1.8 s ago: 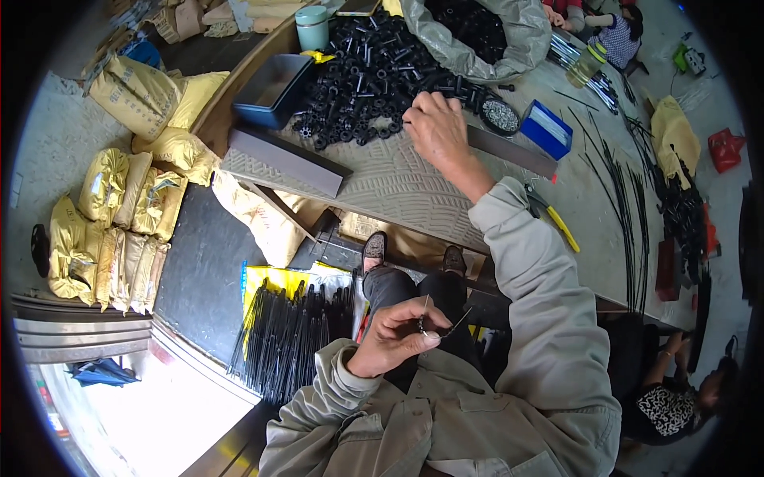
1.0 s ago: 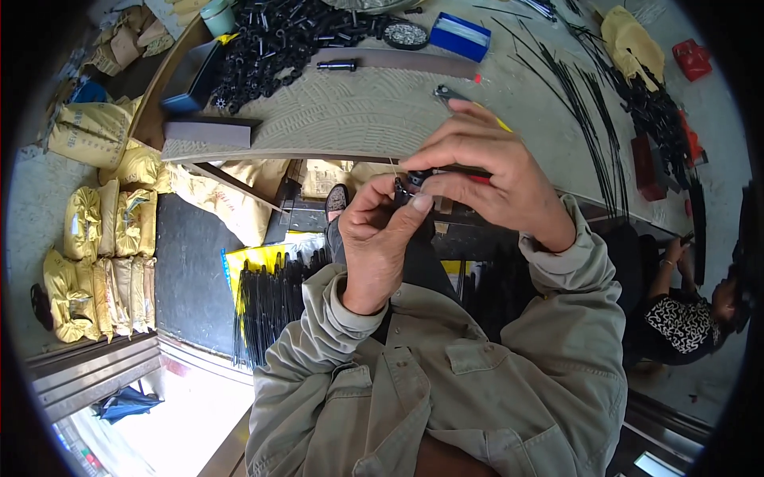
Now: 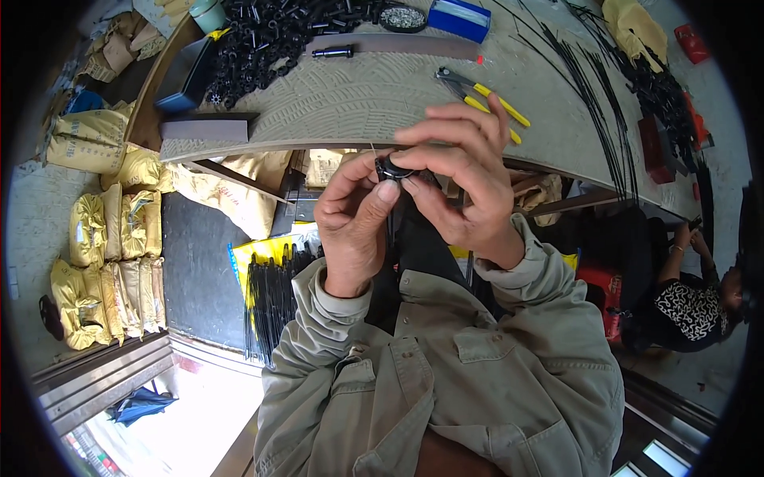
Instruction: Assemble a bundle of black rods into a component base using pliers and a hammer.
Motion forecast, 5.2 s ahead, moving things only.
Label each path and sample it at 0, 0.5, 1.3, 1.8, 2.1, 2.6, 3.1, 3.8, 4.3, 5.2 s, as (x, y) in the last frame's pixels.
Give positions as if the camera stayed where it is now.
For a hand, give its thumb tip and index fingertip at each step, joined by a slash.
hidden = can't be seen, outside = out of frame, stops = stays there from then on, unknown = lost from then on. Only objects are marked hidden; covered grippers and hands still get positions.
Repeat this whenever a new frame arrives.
yellow-handled pliers: (477, 97) (477, 97) (477, 97) (477, 97) (477, 97) (477, 97) (477, 97) (475, 94) (425, 207) (430, 242)
wired bundle of black rods: (390, 181) (374, 224) (362, 264) (365, 256) (372, 236) (352, 272) (365, 280) (370, 277) (361, 273) (349, 264)
black plastic hub: (395, 166) (370, 211) (366, 259) (362, 247) (357, 230) (335, 276) (351, 283) (358, 270) (350, 268) (340, 259)
left hand: (392, 187)/(380, 155) (365, 234)/(357, 200) (360, 276)/(366, 248) (353, 262)/(354, 239) (355, 249)/(349, 222) (353, 284)/(339, 242) (389, 292)/(367, 262) (343, 286)/(381, 261) (344, 289)/(373, 269) (335, 277)/(354, 239)
right hand: (413, 174)/(413, 155) (385, 241)/(390, 219) (388, 292)/(389, 250) (368, 264)/(389, 242) (364, 249)/(375, 219) (369, 264)/(366, 251) (373, 271)/(367, 261) (488, 113)/(504, 104) (448, 221)/(426, 205) (448, 230)/(445, 230)

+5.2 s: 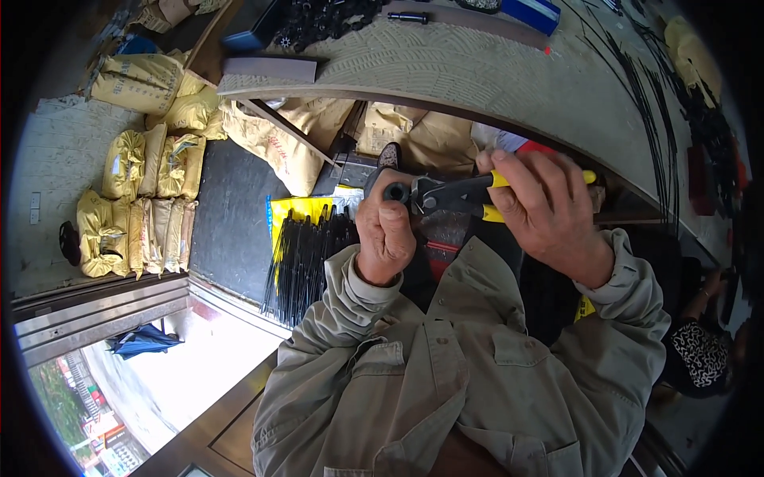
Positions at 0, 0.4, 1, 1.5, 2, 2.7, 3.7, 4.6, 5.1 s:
yellow-handled pliers: (487, 196) (494, 259) (505, 233) (513, 253) (498, 226) outside (479, 15) (505, 190) (471, 148)
wired bundle of black rods: (403, 200) (429, 256) (443, 244) (454, 252) (441, 229) (431, 204) (381, 171) (415, 235) (395, 226)
black plastic hub: (395, 193) (417, 254) (431, 244) (443, 248) (431, 228) (425, 199) (372, 167) (406, 230) (387, 220)
left hand: (390, 203)/(410, 182) (437, 297)/(454, 231) (463, 281)/(470, 213) (466, 281)/(476, 219) (463, 252)/(460, 203) (422, 202)/(445, 180) (350, 160)/(401, 162) (389, 243)/(431, 213) (378, 235)/(411, 202)
right hand: (506, 188)/(505, 185) (526, 243)/(519, 213) (540, 218)/(540, 199) (535, 272)/(533, 223) (515, 237)/(514, 216) (488, 18)/(492, 15) (451, 60)/(456, 63) (421, 247)/(435, 222) (406, 229)/(405, 210)

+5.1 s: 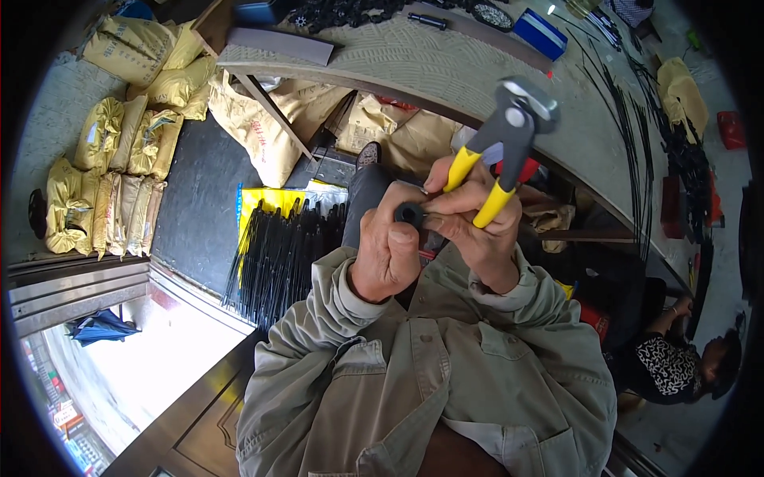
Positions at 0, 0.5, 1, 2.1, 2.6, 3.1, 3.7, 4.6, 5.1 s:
yellow-handled pliers: (495, 155) (463, 207) (475, 203) (503, 228) (506, 167) (570, 122) stops
wired bundle of black rods: (415, 222) (388, 209) (398, 214) (419, 224) (338, 215) (211, 225) hidden hidden hidden
black plastic hub: (407, 215) (379, 203) (389, 207) (406, 217) (293, 183) (199, 214) hidden hidden hidden
bundle of long black rods: (630, 149) (630, 149) (630, 149) (630, 149) (630, 149) (630, 149) (637, 167) (716, 149) (699, 110)
left hand: (406, 228)/(426, 200) (366, 211)/(399, 186) (375, 216)/(409, 185) (393, 219)/(433, 213) (265, 210)/(294, 157) (200, 218)/(195, 196) (372, 210)/(360, 179) (388, 210)/(385, 189) (382, 209)/(380, 191)
right hand: (425, 226)/(427, 206) (494, 208)/(485, 194) (511, 195)/(512, 178) (529, 250)/(521, 244) (515, 180)/(511, 158) (587, 145)/(598, 131) (628, 179)/(644, 181) (703, 151)/(703, 162) (669, 118)/(669, 121)

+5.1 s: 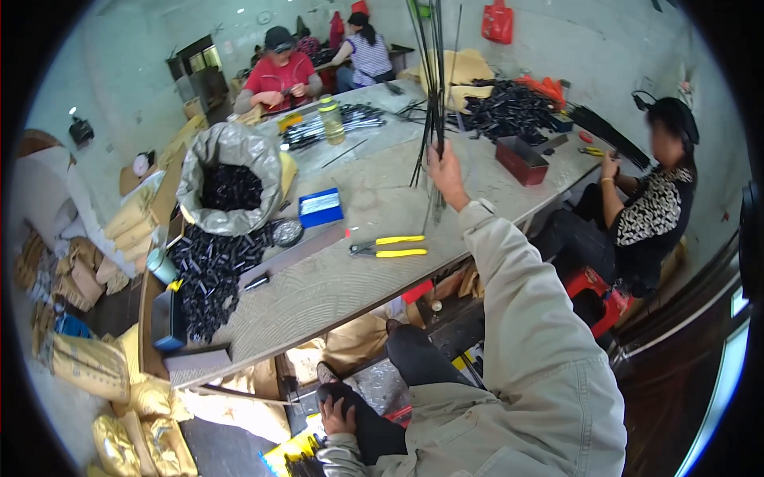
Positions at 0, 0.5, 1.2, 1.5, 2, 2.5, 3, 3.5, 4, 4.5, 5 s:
bundle of long black rods: (434, 101) (323, 138) (264, 299) (264, 314) (268, 301) (252, 296) (256, 294) (307, 279) (300, 296) (293, 315) (272, 332)
small bunch of thin black rods: hidden hidden hidden hidden hidden (344, 142) (428, 187) stops
single thin black rod: hidden hidden hidden hidden hidden hidden hidden (428, 166) (445, 181) stops
left hand: (351, 408)/(340, 399) (415, 257)/(402, 231) (251, 237)/(264, 231) (255, 247)/(267, 244) (258, 242)/(269, 228) (273, 255)/(277, 226) (291, 261)/(292, 229) (307, 249)/(321, 228) (309, 247)/(321, 227) (296, 252)/(311, 233) (271, 301)/(261, 279)
right hand: (430, 143)/(433, 142) (388, 136)/(387, 126) (324, 302)/(318, 307) (316, 303)/(315, 313) (317, 291)/(308, 293) (342, 138)/(338, 151) (446, 204)/(452, 204) (415, 169)/(420, 173) (346, 292)/(349, 291) (338, 314)/(334, 319) (340, 363)/(330, 373)

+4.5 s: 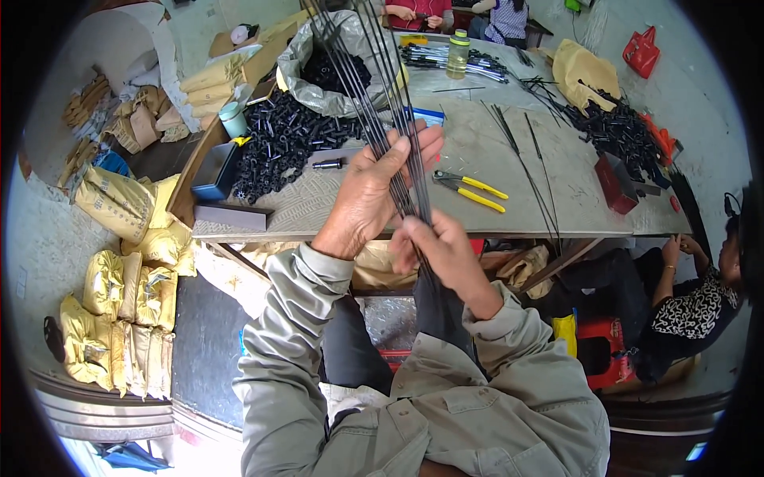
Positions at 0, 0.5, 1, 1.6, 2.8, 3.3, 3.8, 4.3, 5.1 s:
bundle of long black rods: (402, 179) (355, 204) (358, 192) (339, 207) (378, 226) (382, 221) stops
left hand: (406, 136)/(423, 129) (352, 175)/(349, 152) (366, 184)/(372, 163) (351, 176)/(362, 137) (371, 224)/(385, 189) (375, 226)/(388, 190) (389, 243)/(394, 200) (370, 226)/(390, 195) (376, 226)/(390, 192)
right hand: (412, 218)/(403, 222) (395, 266)/(376, 273) (410, 241)/(388, 250) (377, 276)/(367, 275) (407, 155)/(401, 151) (407, 133)/(408, 132) (428, 115)/(428, 115) stops

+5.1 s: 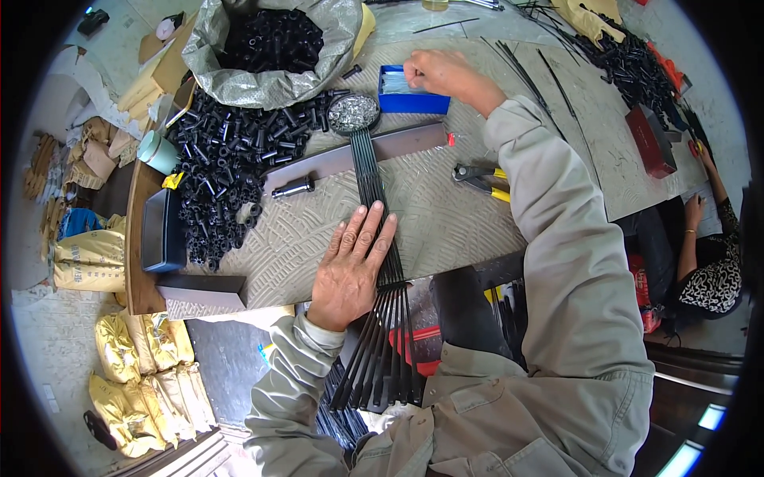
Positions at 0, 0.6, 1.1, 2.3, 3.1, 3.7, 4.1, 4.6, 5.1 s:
left hand: (383, 267)/(393, 217) (369, 262)/(388, 217) (374, 265)/(390, 215) (369, 261)/(385, 216) (410, 288)/(390, 217) (409, 285)/(391, 216) (407, 283)/(387, 216) (416, 299)/(393, 229) (417, 300)/(392, 230)
right hand: (417, 80)/(416, 79) (418, 83)/(418, 81) (420, 80)/(420, 77) (401, 125)/(391, 129) (397, 125)/(393, 126) (380, 127)/(377, 127) (389, 119)/(392, 116) (419, 70)/(423, 71) (400, 127)/(392, 130)

